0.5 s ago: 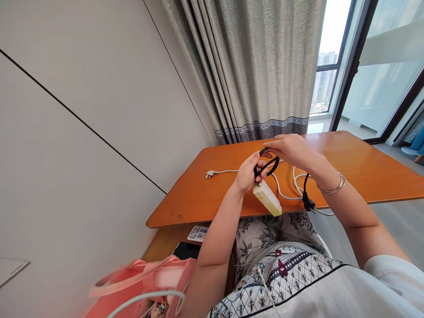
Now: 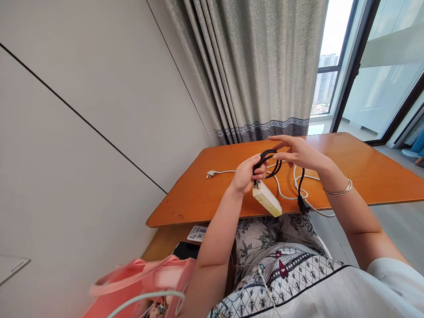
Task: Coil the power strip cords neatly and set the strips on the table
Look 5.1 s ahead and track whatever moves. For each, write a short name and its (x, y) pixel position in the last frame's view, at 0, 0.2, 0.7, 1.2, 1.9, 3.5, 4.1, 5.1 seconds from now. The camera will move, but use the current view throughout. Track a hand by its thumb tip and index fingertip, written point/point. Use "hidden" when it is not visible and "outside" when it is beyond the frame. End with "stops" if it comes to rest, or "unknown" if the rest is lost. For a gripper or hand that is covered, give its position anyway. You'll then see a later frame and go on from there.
yellowish power strip with black cord: (266, 198) (267, 197) (266, 200) (257, 190) (269, 198) (278, 159) (277, 162) (318, 141)
left hand: (263, 155)/(266, 163) (260, 152)/(263, 162) (250, 149)/(248, 164) (232, 142)/(239, 160) (264, 154)/(265, 166) (260, 150)/(270, 161) (268, 156)/(277, 165) (271, 174)/(271, 175)
right hand: (271, 159)/(265, 140) (277, 153)/(268, 148) (273, 153)/(263, 144) (281, 186)/(269, 168) (261, 165)/(251, 156) (274, 168)/(272, 150) (275, 163)/(275, 159) (316, 138)/(321, 140)

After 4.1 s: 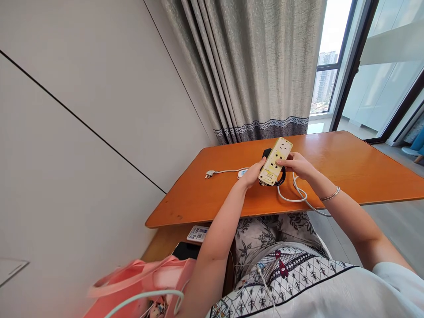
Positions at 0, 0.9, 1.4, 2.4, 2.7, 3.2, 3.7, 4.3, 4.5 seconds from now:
yellowish power strip with black cord: (276, 162) (317, 139) (316, 139) stops
white power strip with blue sockets and white cord: (243, 174) (243, 174) (243, 174) (243, 174) (243, 174) (245, 171) (264, 177) (254, 172) (263, 175)
left hand: (267, 155)/(276, 164) (270, 173)/(270, 175) (271, 177)/(271, 180) (268, 178)/(271, 179) (267, 179)/(273, 174) (268, 174)/(271, 177) (244, 142)/(248, 152) (259, 157)/(265, 161) (276, 167)/(274, 171)
right hand: (274, 162)/(274, 158) (316, 137)/(320, 139) unknown

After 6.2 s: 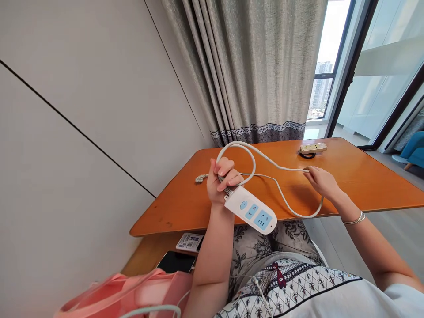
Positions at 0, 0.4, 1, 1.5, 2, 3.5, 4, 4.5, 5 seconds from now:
white power strip with blue sockets and white cord: (251, 209) (265, 217) (264, 217) (261, 203) (256, 196) (265, 232) (264, 243) (258, 234) (255, 204)
left hand: (214, 156)/(219, 174) (242, 159)/(244, 181) (235, 162)/(244, 183) (229, 163)/(245, 180) (229, 171)/(241, 182) (266, 179)/(267, 202) (255, 175)/(257, 201) (221, 168)/(233, 191) (203, 160)/(226, 181)
right hand: (304, 174)/(303, 173) (287, 188)/(282, 176) (272, 193)/(267, 172) (278, 203)/(268, 186) (285, 202)/(275, 187) (271, 186)/(265, 180) (280, 171)/(278, 183) (280, 187)/(273, 201) (275, 211)/(265, 204)

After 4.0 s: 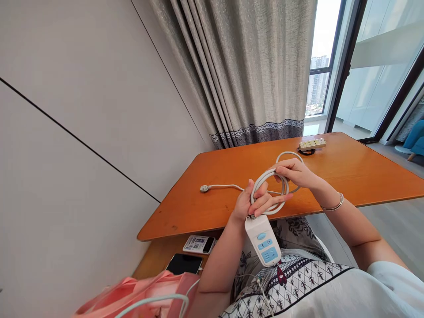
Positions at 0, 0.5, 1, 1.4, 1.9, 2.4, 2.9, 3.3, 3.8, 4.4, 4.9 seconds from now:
white power strip with blue sockets and white cord: (263, 240) (258, 232) (254, 203) (248, 197) (255, 207) (261, 219) (261, 236) (261, 241) (260, 239) (259, 226) (262, 223)
left hand: (250, 175)/(254, 200) (217, 170)/(229, 192) (197, 163)/(222, 182) (209, 167)/(229, 180) (242, 168)/(252, 183) (266, 180)/(270, 196) (262, 183)/(266, 207) (263, 189)/(266, 207) (248, 187)/(255, 205) (230, 176)/(238, 196) (235, 180)/(243, 198)
right hand: (274, 169)/(274, 181) (276, 185)/(271, 199) (275, 209)/(265, 203) (279, 198)/(274, 192) (271, 216)/(279, 214) (265, 205)/(267, 198) (274, 189)/(272, 187) (277, 182)/(276, 188) (280, 176)/(274, 180) (281, 183)/(268, 185) (272, 185)/(271, 190)

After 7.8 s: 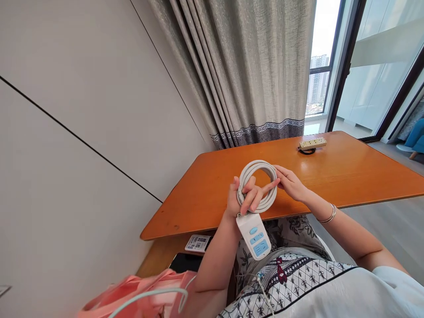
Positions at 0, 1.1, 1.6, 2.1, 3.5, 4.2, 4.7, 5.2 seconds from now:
white power strip with blue sockets and white cord: (254, 235) (256, 220) (264, 222) (267, 217) (288, 196) (289, 183) stops
left hand: (231, 173)/(242, 195) (231, 179)/(238, 196) (235, 171)/(242, 191) (243, 169)/(253, 187) (266, 174)/(266, 178) (264, 178)/(263, 181) (263, 170)/(271, 178) (270, 175)/(271, 180)
right hand: (272, 171)/(264, 174) (268, 202)/(266, 193) (267, 196)/(263, 194) unknown

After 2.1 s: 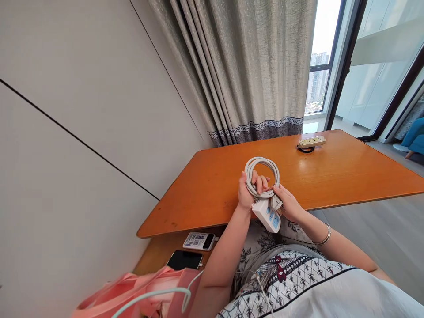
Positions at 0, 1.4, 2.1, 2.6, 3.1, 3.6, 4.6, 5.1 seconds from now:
white power strip with blue sockets and white cord: (266, 216) (287, 194) (288, 181) (289, 181) (289, 179) (288, 180) (325, 158) (326, 160)
left hand: (242, 167)/(252, 185) (265, 172)/(265, 176) (263, 176)/(262, 178) (262, 168)/(270, 176) (269, 173)/(270, 178) (272, 174)/(275, 175) (280, 184)/(281, 182) (282, 186)/(282, 185)

